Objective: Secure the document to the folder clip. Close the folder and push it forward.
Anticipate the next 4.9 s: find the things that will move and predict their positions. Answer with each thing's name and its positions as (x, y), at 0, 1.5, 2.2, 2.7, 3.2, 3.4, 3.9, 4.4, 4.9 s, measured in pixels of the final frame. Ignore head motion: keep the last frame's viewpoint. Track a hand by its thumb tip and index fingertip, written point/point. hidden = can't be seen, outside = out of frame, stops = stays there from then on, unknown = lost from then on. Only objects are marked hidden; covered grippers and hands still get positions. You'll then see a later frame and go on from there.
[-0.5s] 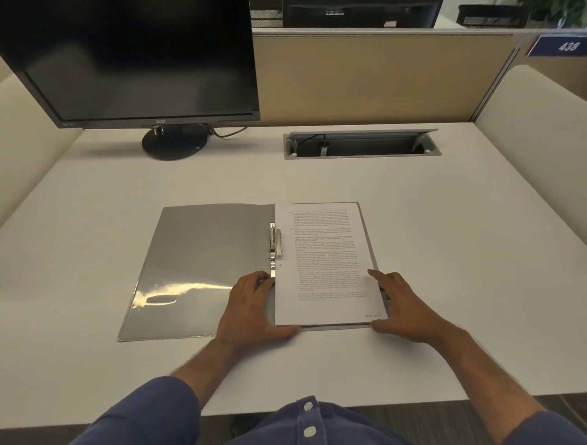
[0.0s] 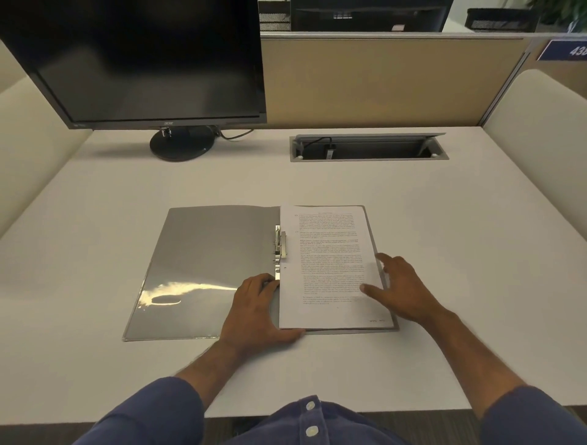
left hand: (304, 330)/(279, 285) (273, 239)/(265, 222) (271, 225)/(278, 223) (274, 262)/(278, 256) (287, 297)/(281, 278) (288, 301)/(280, 281) (290, 299)/(279, 284) (258, 271)/(246, 257) (189, 255)/(158, 254)
right hand: (361, 285)/(377, 252) (326, 267)/(342, 238) stops

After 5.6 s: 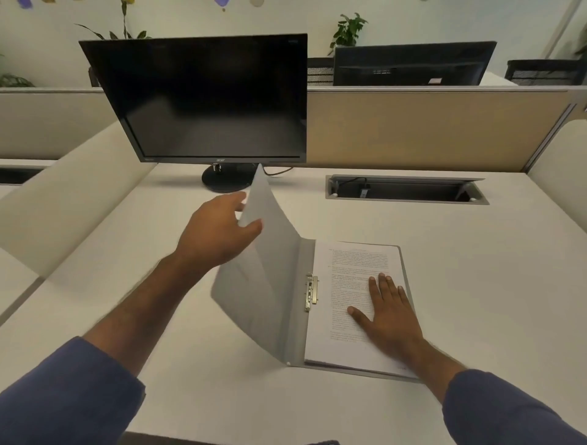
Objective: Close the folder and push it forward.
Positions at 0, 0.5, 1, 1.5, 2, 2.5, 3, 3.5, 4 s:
gray clip folder: (303, 294) (341, 296) (363, 306) (364, 308) (363, 304) (364, 283) (336, 243) (296, 215) (285, 212)
left hand: (262, 217)/(245, 194) (321, 262)/(323, 248) (335, 308)/(331, 288) (338, 320)/(332, 290) (335, 295)/(318, 296) (328, 281)/(325, 273) (301, 244)/(298, 241) (267, 219)/(261, 217) (258, 212)/(249, 214)
right hand: (353, 306)/(375, 275) (370, 298)/(392, 273) (464, 278)/(447, 278) (387, 308)/(399, 285) (387, 307)/(394, 288) (389, 290)/(412, 271) (375, 246)/(376, 241) (327, 216)/(331, 212) (310, 214)/(321, 214)

